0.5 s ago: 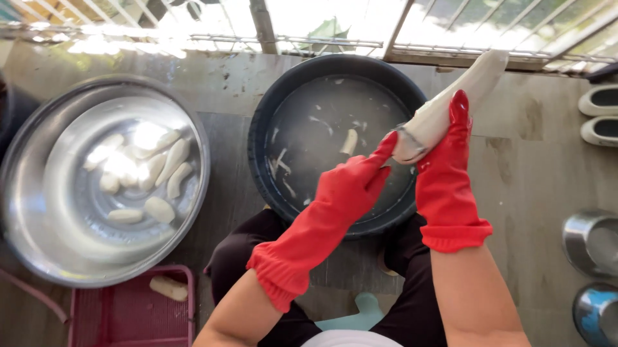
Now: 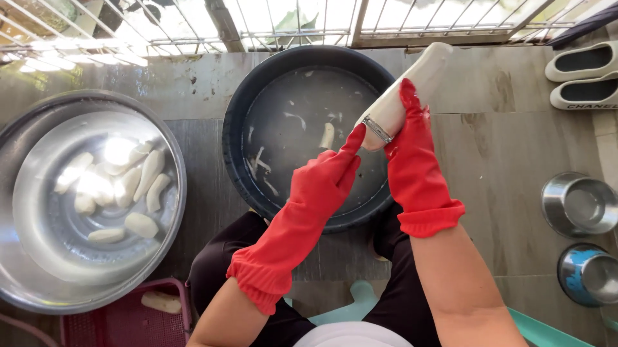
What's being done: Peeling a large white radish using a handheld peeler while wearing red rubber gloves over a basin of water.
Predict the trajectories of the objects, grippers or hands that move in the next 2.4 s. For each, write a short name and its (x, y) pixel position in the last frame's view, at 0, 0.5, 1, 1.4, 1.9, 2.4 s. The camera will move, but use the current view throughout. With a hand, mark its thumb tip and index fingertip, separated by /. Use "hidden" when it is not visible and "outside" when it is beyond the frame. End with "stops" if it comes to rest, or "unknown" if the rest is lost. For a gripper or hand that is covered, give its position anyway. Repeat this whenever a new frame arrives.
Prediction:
large white radish: (403, 94) (399, 106) (428, 109) (409, 112) (390, 109) (354, 128)
metal handheld peeler: (373, 133) (376, 143) (335, 135) (380, 141) (329, 144) (305, 89)
left hand: (353, 162)/(359, 133) (349, 167)/(361, 141) (329, 164)/(337, 140) (349, 168)/(362, 148) (323, 157)/(322, 127) (305, 127)/(299, 93)
right hand: (404, 80)/(407, 94) (410, 88)/(399, 106) (454, 93)/(433, 102) (424, 100)/(409, 114) (406, 96)/(392, 99) (337, 158)/(363, 116)

